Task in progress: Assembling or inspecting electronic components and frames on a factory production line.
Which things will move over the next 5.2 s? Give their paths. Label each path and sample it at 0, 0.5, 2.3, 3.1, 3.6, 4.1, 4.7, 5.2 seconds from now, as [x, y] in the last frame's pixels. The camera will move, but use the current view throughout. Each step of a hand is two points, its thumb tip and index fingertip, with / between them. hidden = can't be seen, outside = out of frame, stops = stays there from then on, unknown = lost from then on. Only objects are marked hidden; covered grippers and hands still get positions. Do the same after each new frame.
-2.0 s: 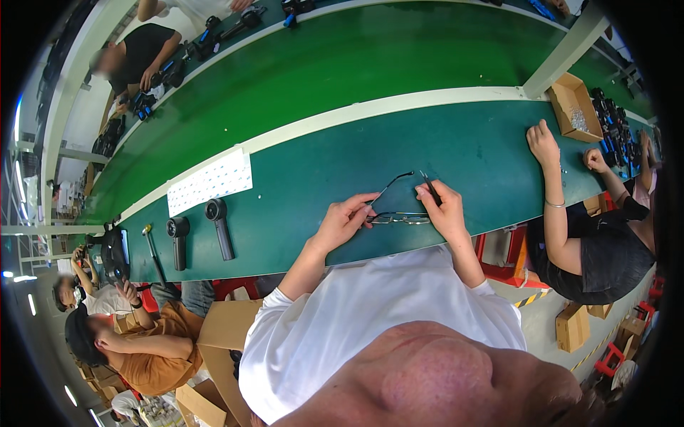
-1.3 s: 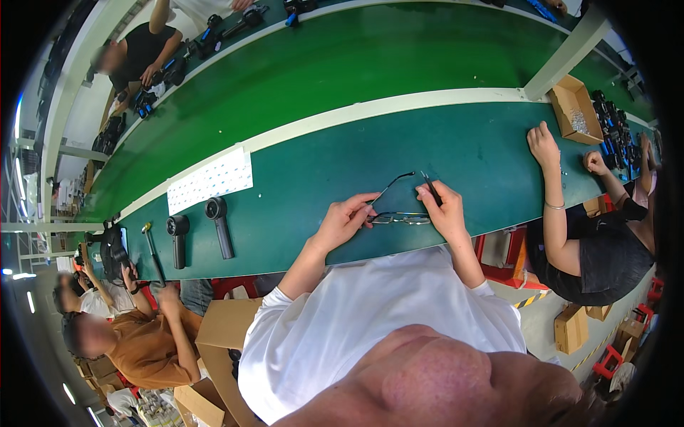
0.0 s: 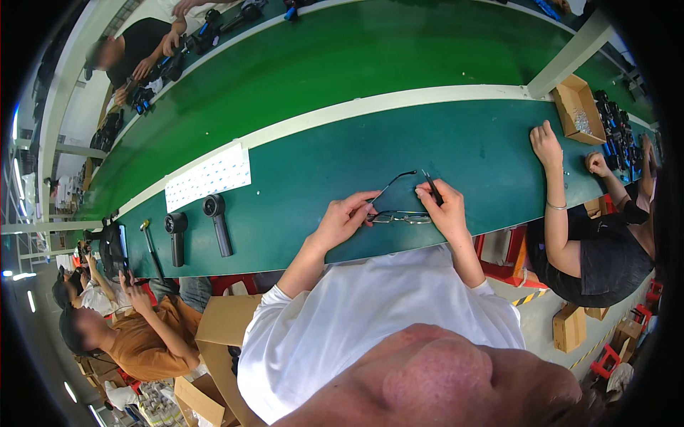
black tweezers: [433, 188] [433, 187] [433, 188] [433, 189] [433, 191] [425, 187] [420, 185] [419, 188]

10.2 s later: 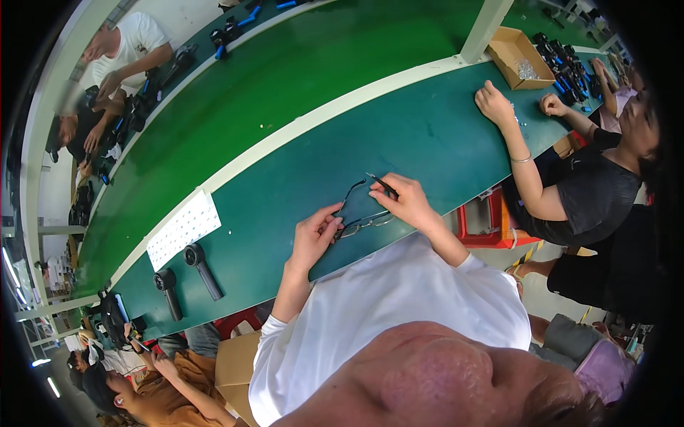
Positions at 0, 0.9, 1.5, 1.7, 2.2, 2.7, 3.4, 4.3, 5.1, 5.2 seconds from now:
right hand: [374, 195]/[377, 188] [372, 195]/[377, 190] [371, 197]/[375, 191] [371, 196]/[373, 189] [370, 196]/[373, 190] [370, 197]/[375, 192] [372, 196]/[376, 189] [378, 194]/[377, 183] [465, 398]/[472, 390] [483, 411]/[487, 405]

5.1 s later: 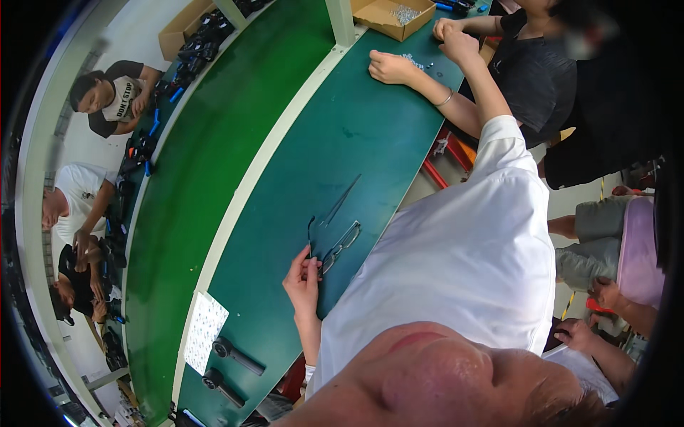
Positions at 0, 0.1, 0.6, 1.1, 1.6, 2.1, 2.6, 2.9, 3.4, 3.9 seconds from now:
black tweezers: [343, 199] [343, 199] [343, 199] [335, 203] [324, 199] stops
right hand: [529, 338]/[533, 326] [556, 337]/[557, 328] [357, 161]/[347, 147] [345, 201]/[339, 193] [338, 202]/[335, 195] [333, 199]/[332, 193] stops

